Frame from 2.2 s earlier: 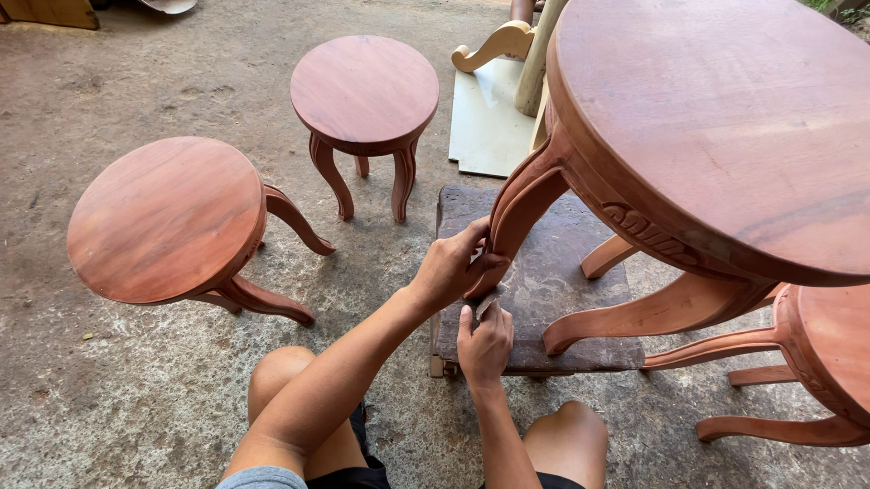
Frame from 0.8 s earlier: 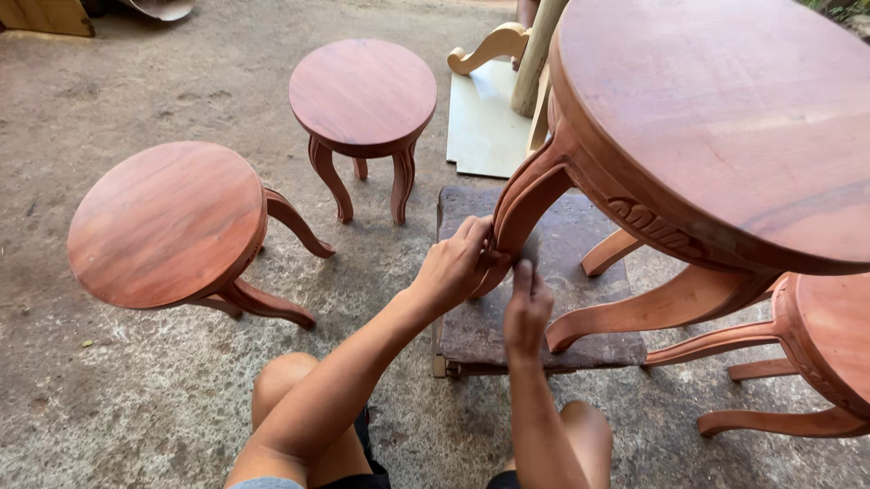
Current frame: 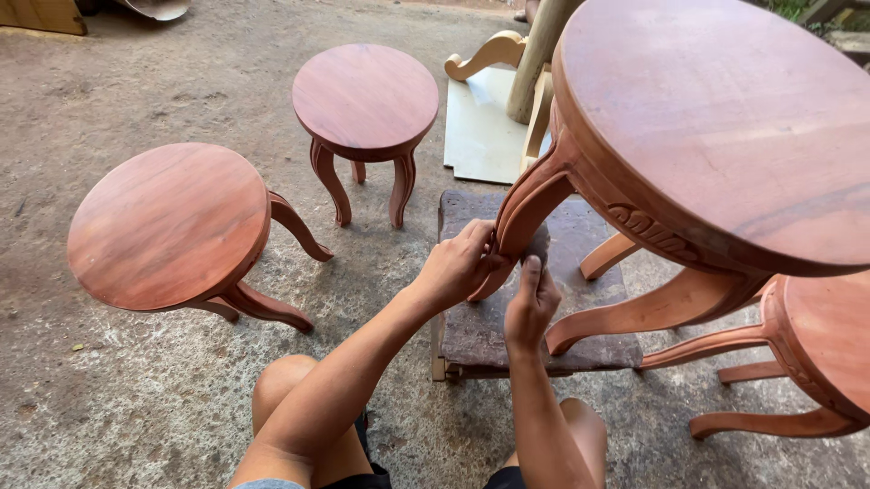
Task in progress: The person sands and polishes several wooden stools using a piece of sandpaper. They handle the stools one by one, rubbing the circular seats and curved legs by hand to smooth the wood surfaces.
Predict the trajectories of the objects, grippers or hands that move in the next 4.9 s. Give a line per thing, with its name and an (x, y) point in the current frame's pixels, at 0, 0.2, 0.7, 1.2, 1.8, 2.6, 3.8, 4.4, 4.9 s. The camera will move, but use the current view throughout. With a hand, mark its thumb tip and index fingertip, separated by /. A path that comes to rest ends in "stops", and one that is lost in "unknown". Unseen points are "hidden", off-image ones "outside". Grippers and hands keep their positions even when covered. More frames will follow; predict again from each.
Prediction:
round reddish wooden stool: (680, 179) (675, 184) (665, 193) (663, 195) (676, 184) (659, 237) (539, 237) (624, 224) (710, 233)
piece of sandpaper: (537, 247) (550, 222) (516, 266) (508, 285) (558, 217) (507, 347) hidden (623, 338) outside
left hand: (504, 258)/(497, 228) (503, 258)/(494, 231) (497, 268)/(493, 234) (499, 268)/(491, 234) (495, 258)/(493, 230) (513, 265)/(511, 232) (498, 286)/(494, 276) (503, 283)/(488, 255) (599, 352)/(598, 309)
right hand: (538, 254)/(521, 248) (544, 247)/(553, 217) (512, 260)/(516, 240) (504, 281)/(490, 272) (545, 242)/(539, 219) (526, 366)/(524, 350) (619, 323)/(599, 297) (643, 365)/(624, 342) outside

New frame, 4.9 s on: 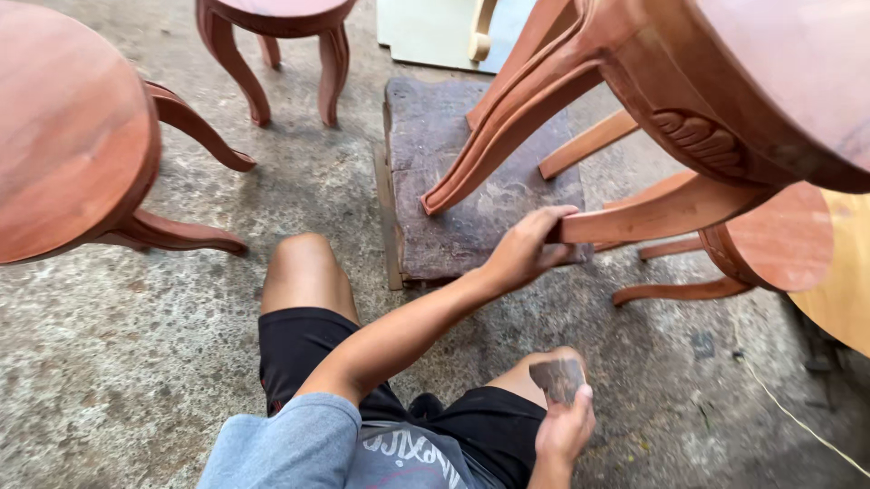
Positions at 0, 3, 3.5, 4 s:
round reddish wooden stool: (693, 109) (742, 114) (731, 116) (715, 120)
piece of sandpaper: (557, 379) (530, 209) (551, 201) (575, 193)
left hand: (565, 250)/(567, 205) (531, 225)/(543, 191) (563, 224)/(576, 188) (556, 201)/(564, 182)

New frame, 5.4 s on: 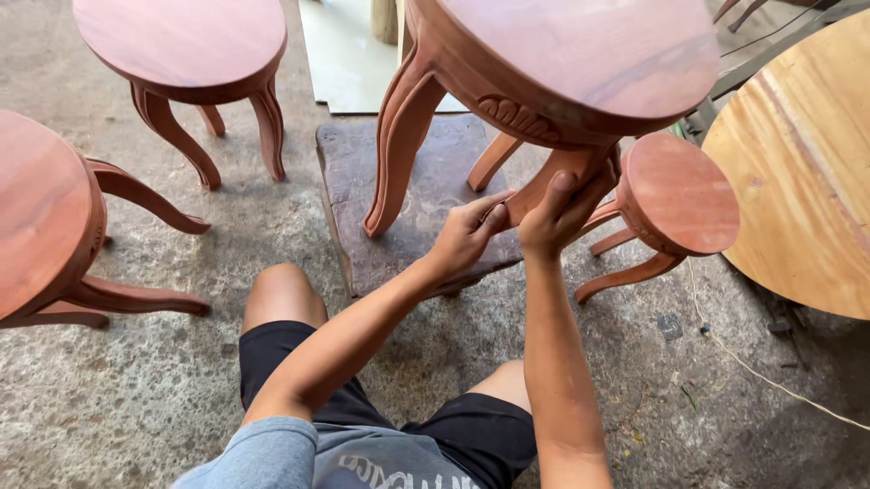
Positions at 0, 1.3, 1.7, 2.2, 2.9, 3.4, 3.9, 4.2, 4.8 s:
round reddish wooden stool: (537, 95) (545, 83) (554, 102) (563, 121) (563, 121) (559, 116) (567, 118) (553, 109) (566, 114)
piece of sandpaper: (500, 205) (503, 200) (497, 202) (486, 205) (461, 216) (481, 204) (511, 186) (526, 178) (540, 134)
left hand: (515, 199)/(525, 182) (516, 196)/(530, 176) (494, 207)/(506, 187) (481, 208)/(492, 196) (464, 207)/(458, 226) (467, 203)/(475, 210) (493, 196)/(500, 194) (520, 180)/(532, 170) (554, 154)/(563, 147)
right hand: (568, 176)/(609, 144) (572, 175)/(607, 141) (579, 179)/(614, 147) (585, 181)/(617, 148) (582, 179)/(613, 145) (582, 177)/(615, 143) (585, 183)/(617, 152) (581, 180)/(610, 151) (585, 190)/(620, 155)

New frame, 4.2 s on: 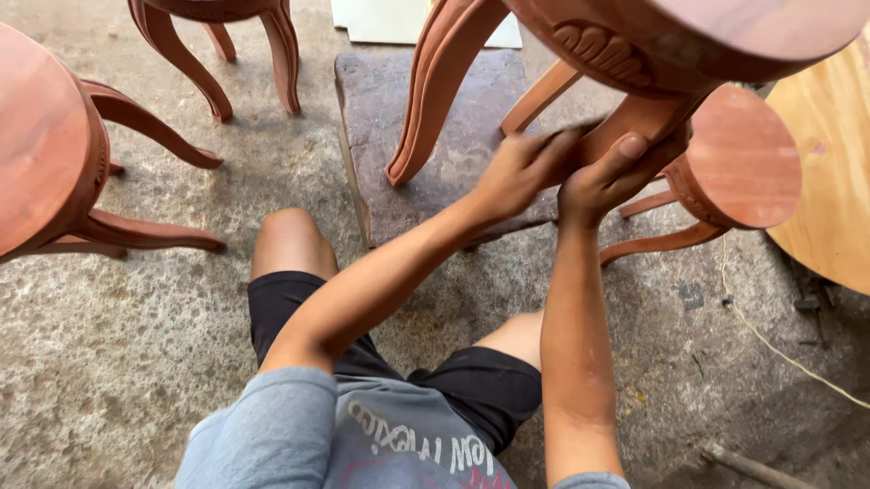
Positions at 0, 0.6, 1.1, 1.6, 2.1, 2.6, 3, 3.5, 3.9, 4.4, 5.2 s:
round reddish wooden stool: (618, 48) (635, 54) (619, 67) (628, 51) (631, 46) (614, 113) (635, 66) (640, 61) (607, 42) (645, 29) (640, 51)
piece of sandpaper: (574, 132) (597, 79) (457, 192) (425, 164) (419, 152) (451, 228) (465, 196) (539, 154) (523, 165) (622, 101) (611, 112)
left hand: (567, 134)/(580, 124) (614, 104)/(622, 97) (464, 187)/(462, 189) (417, 179)/(418, 154) (420, 170)/(420, 151) (438, 202)/(445, 205) (473, 198)/(472, 174) (505, 211)/(514, 184) (503, 204)/(511, 166) (571, 173)/(583, 120) (586, 146)/(592, 98)
right hand: (642, 137)/(679, 104) (647, 148)/(692, 109) (643, 141)/(689, 107) (628, 128)/(646, 99) (573, 151)/(578, 123) (583, 145)/(592, 120) (581, 142)/(589, 122) (574, 149)/(584, 124) (562, 164)/(572, 117) (507, 175)/(515, 141) (498, 177)/(504, 146)

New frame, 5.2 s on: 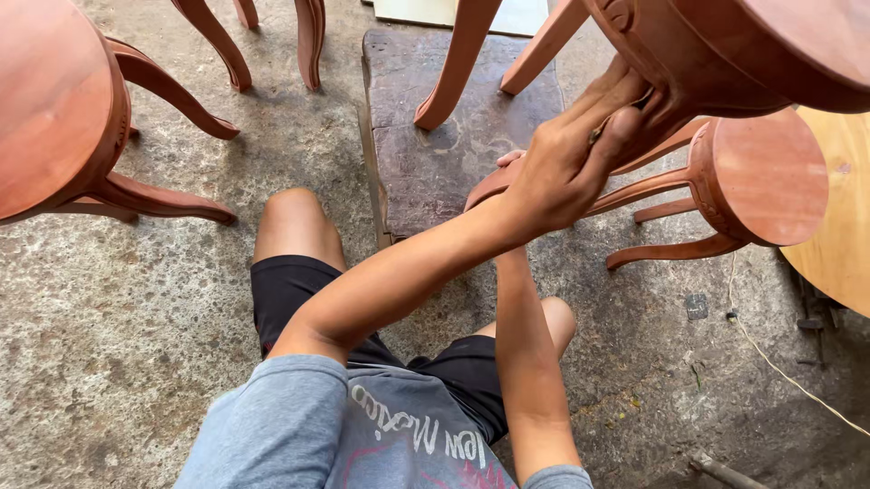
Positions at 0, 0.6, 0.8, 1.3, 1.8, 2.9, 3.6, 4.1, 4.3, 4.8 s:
round reddish wooden stool: (666, 48) (668, 43) (663, 28) (695, 72) (621, 120) (646, 13) (618, 37) (650, 33) (677, 56) (673, 86)
piece of sandpaper: (636, 102) (628, 102) (634, 98) hidden hidden (480, 158) (430, 158) (427, 157) (443, 136) (445, 158)
left hand: (609, 134)/(618, 87) (644, 104)/(651, 75) (594, 143)/(615, 104) (589, 176)/(599, 127) (517, 194)/(523, 161) (479, 157)/(478, 161) (478, 172)/(481, 145) (478, 203)/(473, 160) (453, 199)/(451, 153) (444, 177)/(440, 167)
right hand: (516, 163)/(523, 134) (514, 163)/(517, 136) (513, 167)/(516, 137) (525, 172)/(525, 142) (550, 178)/(532, 150) (521, 177)/(516, 165) (523, 175)/(521, 155) (524, 179)/(520, 165) (533, 174)/(534, 153) (548, 173)/(543, 154)

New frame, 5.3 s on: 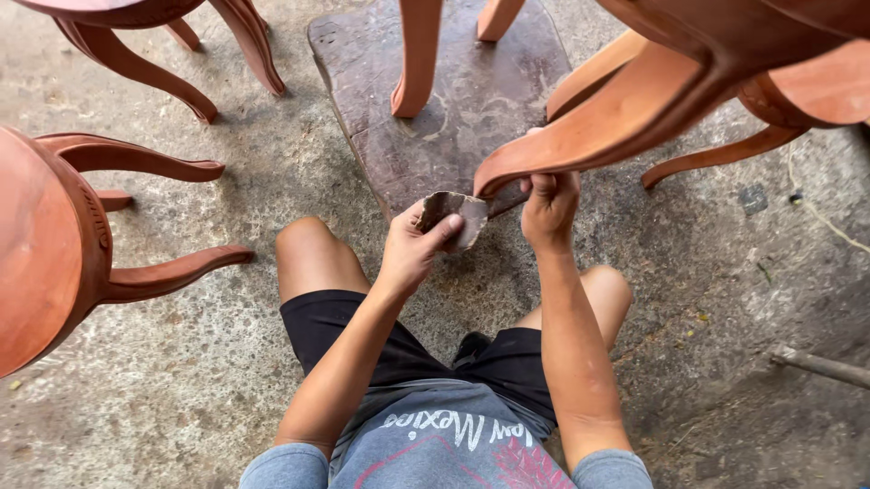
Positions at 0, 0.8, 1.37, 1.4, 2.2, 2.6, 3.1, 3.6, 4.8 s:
round reddish wooden stool: (666, 54) outside outside outside outside outside outside outside outside
piece of sandpaper: (454, 219) (477, 290) (473, 256) (476, 254) (511, 211) (572, 188) (621, 116) (534, 186) (534, 246)
left hand: (454, 219)/(456, 206) (470, 287)/(472, 269) (560, 182)/(543, 112) (556, 184)/(543, 117) (534, 163)/(522, 115) (531, 153)/(524, 106) (537, 151)/(526, 106) (534, 152)/(523, 107) (416, 44)/(421, 7)
right hand: (544, 171)/(529, 169) (460, 291)/(464, 280) (477, 260)/(467, 238) (482, 259)/(469, 237) (513, 195)/(504, 169) (568, 160)/(547, 152) (584, 139)/(553, 158) (523, 178)/(519, 147) (533, 250)/(524, 226)

